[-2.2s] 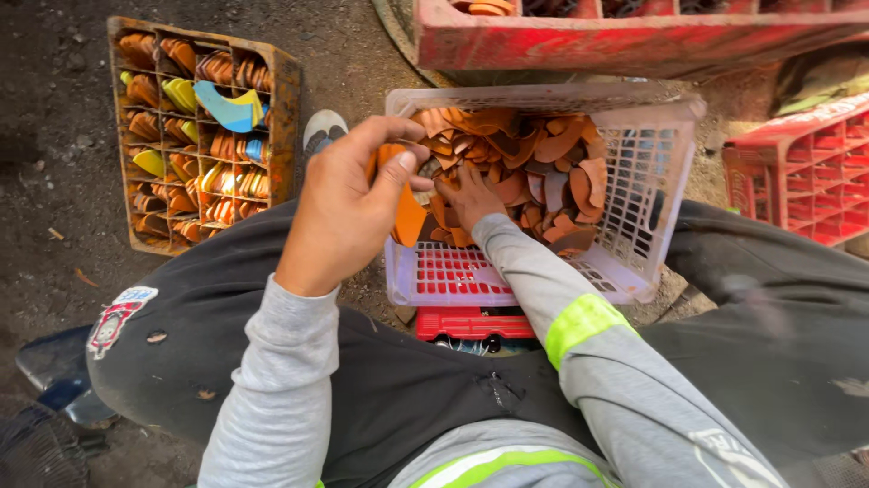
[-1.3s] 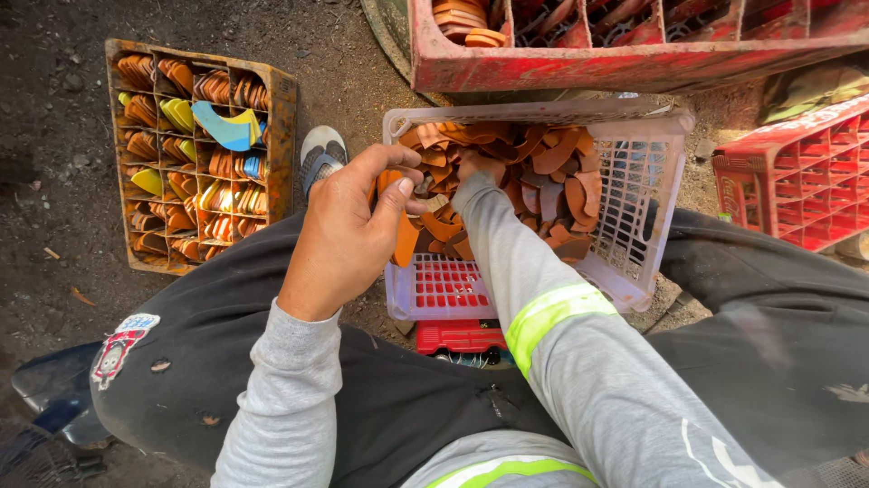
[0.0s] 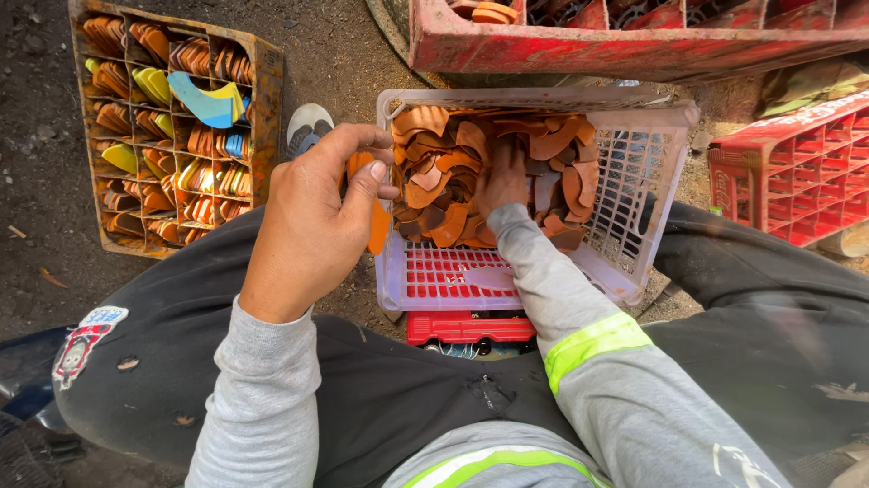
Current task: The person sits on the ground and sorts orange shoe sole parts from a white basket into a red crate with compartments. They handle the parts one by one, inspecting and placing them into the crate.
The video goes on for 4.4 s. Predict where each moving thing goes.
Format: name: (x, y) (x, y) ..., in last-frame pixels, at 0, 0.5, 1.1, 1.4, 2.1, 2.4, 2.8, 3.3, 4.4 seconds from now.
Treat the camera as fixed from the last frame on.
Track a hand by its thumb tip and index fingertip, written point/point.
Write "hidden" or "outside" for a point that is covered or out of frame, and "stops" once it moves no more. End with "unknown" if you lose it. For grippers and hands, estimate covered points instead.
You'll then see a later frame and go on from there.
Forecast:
stack of curved orange sole parts: (372, 206) (374, 208) (373, 217) (364, 216) (365, 209) (373, 215) (371, 207) (379, 214) (418, 223)
wide curved light orange sole part: hidden hidden outside outside (670, 11) stops
left hand: (380, 163)/(386, 142) (381, 163)/(387, 140) (380, 169)/(386, 146) (374, 168)/(380, 148) (379, 172)/(384, 154) (389, 173)/(394, 155) (380, 160)/(388, 140) (389, 165)/(395, 145) (425, 172)/(440, 161)
right hand: (475, 164)/(488, 121) (462, 194)/(456, 176) outside outside (460, 221)/(444, 213) (449, 234)/(457, 218) (429, 226)/(425, 216) (416, 154)/(422, 158) (534, 208)/(525, 180)

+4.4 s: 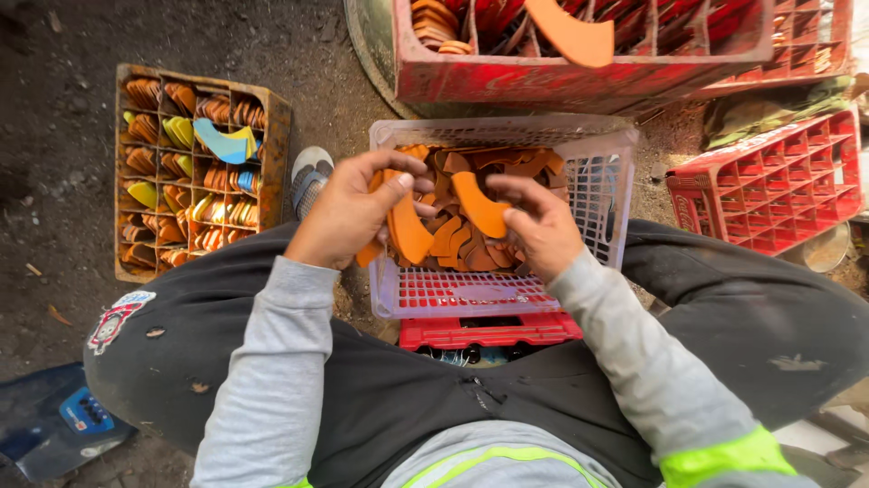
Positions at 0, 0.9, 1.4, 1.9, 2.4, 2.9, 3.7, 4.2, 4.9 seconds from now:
stack of curved orange sole parts: (405, 224) (460, 233) (477, 231) (468, 246) (480, 243) (471, 245) (493, 245) outside outside
left hand: (409, 178)/(422, 171) (447, 181)/(453, 192) (472, 196)/(477, 185) (469, 197)/(487, 195) (493, 205)/(514, 201) (474, 203)/(491, 198) (462, 218)/(479, 200) outside outside
right hand: (507, 216)/(498, 193) (555, 206)/(528, 206) (505, 226)/(482, 217) (475, 260)/(470, 223) (473, 270)/(484, 225) (469, 288)/(481, 222) (534, 265)/(500, 224) (523, 216)/(521, 195) (587, 179)/(584, 167)

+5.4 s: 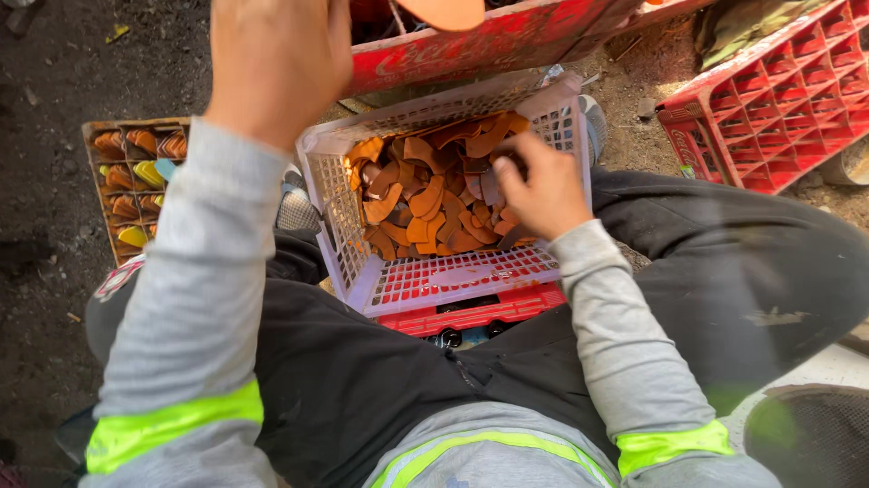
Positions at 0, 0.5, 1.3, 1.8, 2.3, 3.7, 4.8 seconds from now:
stack of curved orange sole parts: hidden hidden hidden (426, 166) (364, 176) (430, 179) (376, 201)
right hand: (500, 166)/(501, 158) (428, 231)/(446, 202) (414, 223)/(439, 198) (433, 179)/(433, 167) (442, 247)/(433, 189) (447, 210)/(432, 181) (426, 224)/(409, 212)

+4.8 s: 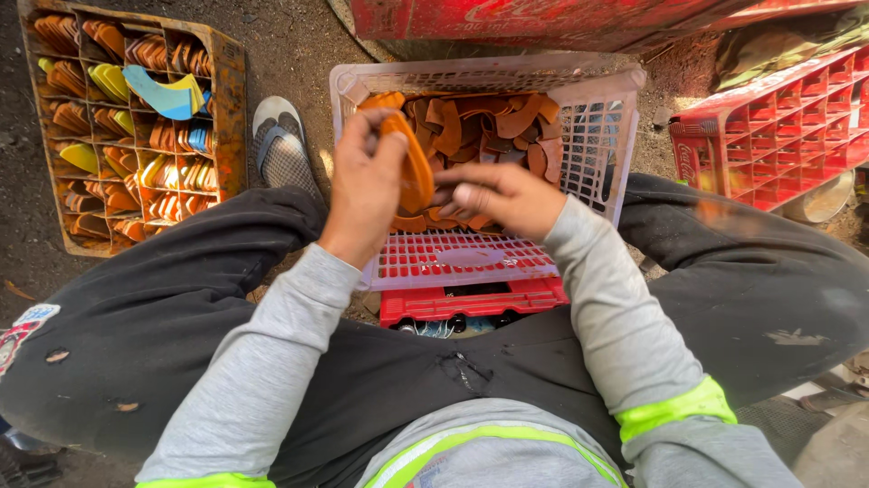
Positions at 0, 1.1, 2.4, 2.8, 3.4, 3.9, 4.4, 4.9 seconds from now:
stack of curved orange sole parts: (411, 165) (400, 175) (438, 210) (434, 196) (412, 194) (423, 191) (439, 200) (461, 178)
left hand: (403, 136)/(403, 117) (398, 143)/(408, 126) (446, 181)/(449, 162) (431, 157)/(437, 151) (406, 138)/(438, 138) (426, 164)/(434, 143) (427, 160)/(431, 153) (416, 145)/(440, 152)
right hand: (460, 200)/(439, 184) (460, 211)/(447, 195) (447, 243)/(470, 216) (455, 236)/(469, 203) (458, 229)/(469, 202) (461, 228)/(471, 199) (491, 185)/(489, 173) (496, 178)/(496, 170)

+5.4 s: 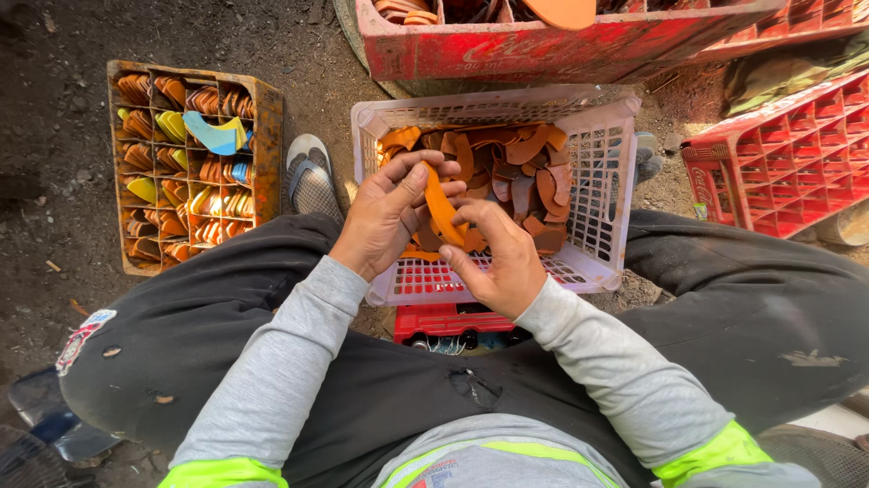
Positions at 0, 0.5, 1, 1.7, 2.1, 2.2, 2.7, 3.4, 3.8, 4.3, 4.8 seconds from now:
stack of curved orange sole parts: (441, 206) (444, 204) (457, 199) outside outside hidden hidden hidden hidden hidden hidden
stack of curved orange sole parts: hidden hidden hidden hidden hidden hidden hidden hidden hidden (482, 234) (481, 203)
left hand: (421, 169)/(440, 155) (419, 161)/(439, 156) (447, 169)/(468, 157) outside outside outside (416, 25)/(411, 26) (409, 219)/(399, 205) (419, 220)/(412, 205) (450, 204)/(457, 232) (463, 192)/(468, 203)
right hand: (446, 249)/(458, 219) (457, 246)/(463, 228) (470, 250)/(477, 220) (536, 208)/(536, 185) (589, 178)/(594, 155) (631, 156)/(633, 138) (561, 184)/(571, 168) (471, 232)/(473, 216) (452, 251)/(451, 232) (494, 240)/(483, 227) (501, 199)/(498, 177)

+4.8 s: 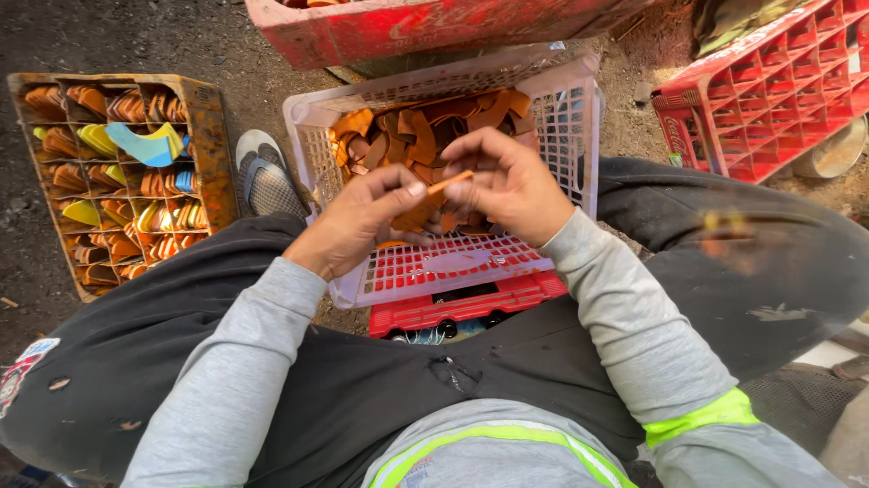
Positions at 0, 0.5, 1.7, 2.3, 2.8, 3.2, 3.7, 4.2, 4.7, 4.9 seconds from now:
stack of curved orange sole parts: (437, 192) (339, 140) (322, 172) (320, 165) (324, 171) (307, 176) (325, 184) stops
left hand: (416, 184)/(424, 194) (321, 143)/(325, 144) (300, 184)/(298, 183) (296, 180)/(293, 179) (305, 184)/(298, 180) (290, 192)/(282, 188) (311, 200)/(301, 189) (308, 200)/(297, 193) (309, 191)/(298, 185) (312, 193)/(300, 187)
right hand: (458, 186)/(453, 162) (469, 166)/(474, 142) (390, 201)/(382, 183) (469, 242)/(449, 227) (375, 161)/(368, 109) (451, 219)/(445, 182) (403, 143)/(394, 122) (424, 149)/(409, 136) (403, 164)/(399, 137) (403, 157)/(395, 126)

